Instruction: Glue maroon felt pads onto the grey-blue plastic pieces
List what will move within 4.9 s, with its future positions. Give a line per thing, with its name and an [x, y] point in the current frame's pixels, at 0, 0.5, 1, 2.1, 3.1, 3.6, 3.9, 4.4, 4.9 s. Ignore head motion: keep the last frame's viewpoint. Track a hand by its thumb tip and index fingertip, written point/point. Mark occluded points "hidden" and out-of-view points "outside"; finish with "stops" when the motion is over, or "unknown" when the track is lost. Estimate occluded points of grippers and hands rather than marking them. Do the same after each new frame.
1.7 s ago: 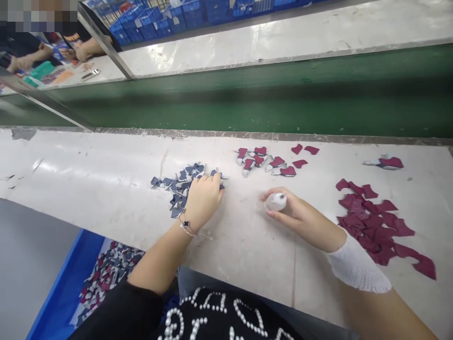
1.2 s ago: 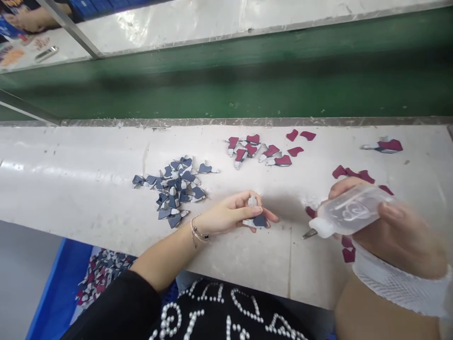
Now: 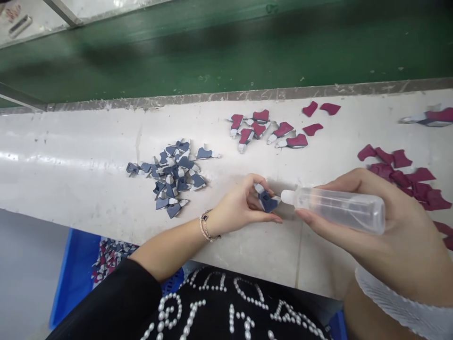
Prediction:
clear glue bottle: [340, 209] [337, 211] [331, 210] [335, 218] [335, 219] [347, 214] [347, 213] [337, 213] [316, 192]
grey-blue plastic piece: [267, 199] [268, 203] [268, 202] [267, 199] [267, 199] [267, 200] [268, 202] [270, 209] [266, 198]
left hand: [283, 225]/[266, 191] [284, 231]/[269, 194] [284, 231]/[268, 193] [283, 226]/[265, 190] [284, 225]/[264, 190] [284, 229]/[265, 190] [284, 232]/[268, 194] [285, 242]/[271, 201] [279, 222]/[269, 193]
right hand: [297, 207]/[327, 208] [291, 210]/[325, 213] [292, 208]/[324, 213] [296, 216]/[333, 221] [295, 216]/[332, 220] [306, 211]/[344, 220] [303, 209]/[340, 216] [299, 209]/[334, 216] unknown

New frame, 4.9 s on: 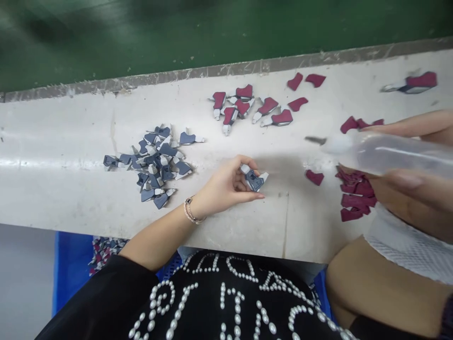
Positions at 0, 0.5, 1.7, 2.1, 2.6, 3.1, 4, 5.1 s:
clear glue bottle: [300, 165] [287, 153] [293, 153] stops
grey-blue plastic piece: [254, 179] [259, 183] [262, 186] [261, 188] [263, 188] [265, 188] [268, 188] [266, 203]
left hand: [266, 201]/[256, 173] [265, 201]/[258, 182] [268, 199]/[266, 185] [268, 200]/[268, 186] [269, 201]/[272, 187] [272, 207]/[275, 191] [270, 209]/[269, 189] [280, 228]/[271, 215]

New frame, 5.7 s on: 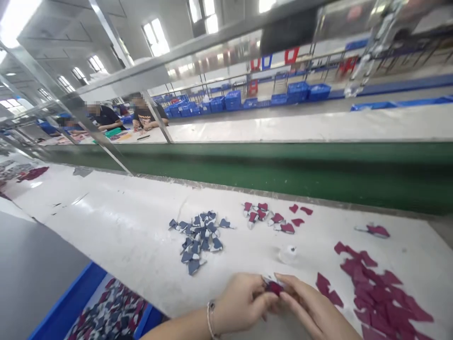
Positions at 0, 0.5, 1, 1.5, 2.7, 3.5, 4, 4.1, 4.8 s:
clear glue bottle: [289, 254] [288, 255] [305, 251] [335, 258] [315, 274] [314, 274] [314, 276] [316, 276] [328, 287]
grey-blue plastic piece: [273, 284] [267, 236] [264, 204] stops
grey-blue plastic piece: [225, 224] [235, 217] [247, 210] [266, 208] [285, 279] stops
maroon felt pad: [275, 289] [268, 236] [264, 202] stops
left hand: [277, 291]/[276, 303] [235, 232]/[242, 226] [249, 208]/[251, 206] [268, 208]/[268, 208] [282, 281]/[287, 269] stops
right hand: [284, 290]/[282, 296] [277, 253]/[281, 248] [297, 253]/[303, 248] [331, 262]/[331, 259] [300, 284]/[313, 283] [296, 280]/[311, 278] [295, 281]/[308, 279] [297, 282]/[311, 281] [306, 294]/[322, 293]

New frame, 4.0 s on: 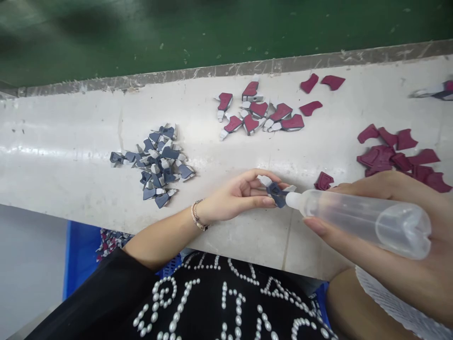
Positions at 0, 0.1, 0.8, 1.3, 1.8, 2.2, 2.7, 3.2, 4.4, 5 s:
clear glue bottle: [365, 219] [369, 219] [386, 230] [389, 221] [385, 216] [382, 216] [436, 223] [290, 168] [281, 174] [281, 174]
grey-blue plastic piece: [276, 193] [277, 193] [278, 192] [279, 195] [280, 197] [280, 199] [280, 197] [257, 208] hidden hidden
left hand: [277, 204]/[282, 185] [277, 204]/[283, 184] [275, 202]/[282, 181] [276, 205]/[283, 184] [277, 208]/[285, 187] [279, 208]/[288, 189] [278, 210]/[286, 189] [262, 218]/[256, 193] [265, 237]/[261, 200] unknown
right hand: [303, 214]/[325, 205] [307, 216]/[331, 206] [319, 230]/[346, 220] [332, 223]/[360, 215] [335, 220]/[360, 212] [324, 214]/[348, 208] [364, 229]/[384, 199] [266, 165]/[268, 149] unknown

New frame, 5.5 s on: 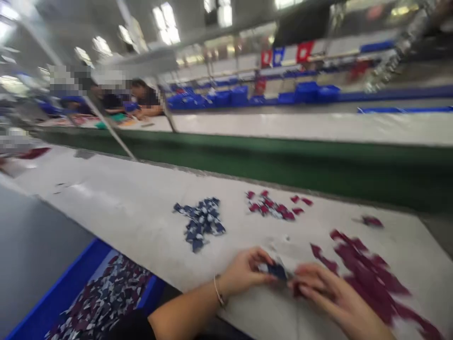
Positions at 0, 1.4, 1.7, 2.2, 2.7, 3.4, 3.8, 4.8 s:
grey-blue plastic piece: [276, 271] [274, 260] [275, 261] [275, 263] [279, 269] [275, 261] [279, 268] [278, 279]
maroon felt pad: hidden [276, 261] [277, 262] [277, 263] [281, 271] [276, 262] [278, 270] hidden
left hand: [283, 289]/[272, 271] [280, 277]/[275, 266] [279, 278]/[275, 266] [281, 278]/[276, 266] [281, 288]/[278, 273] [276, 279]/[275, 265] [280, 284]/[280, 275] [282, 301]/[282, 296]

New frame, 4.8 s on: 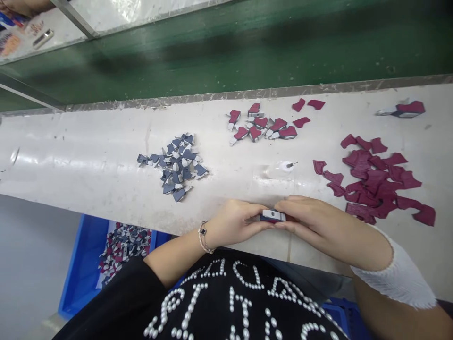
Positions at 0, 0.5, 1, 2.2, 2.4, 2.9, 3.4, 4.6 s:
clear glue bottle: [286, 166] [286, 166] [279, 171] [354, 164] [339, 162] [346, 167] [328, 166] [320, 168]
grey-blue plastic piece: [273, 216] [266, 219] [217, 145] stops
grey-blue plastic piece: [201, 171] [201, 171] hidden [259, 180] [262, 181] [263, 192] [268, 193] [267, 191]
left hand: [276, 228]/[274, 219] [275, 235]/[260, 238] [224, 160]/[214, 147] [258, 190]/[261, 175] [257, 181]/[261, 173] [263, 204]/[266, 185] [272, 205]/[273, 187] [273, 203]/[274, 187]
right hand: [274, 220]/[286, 229] [261, 224]/[277, 232] [277, 181]/[288, 164] [342, 199]/[323, 181] [319, 198]/[312, 176] [313, 203]/[318, 182] [293, 192]/[310, 185] [286, 192]/[300, 186]

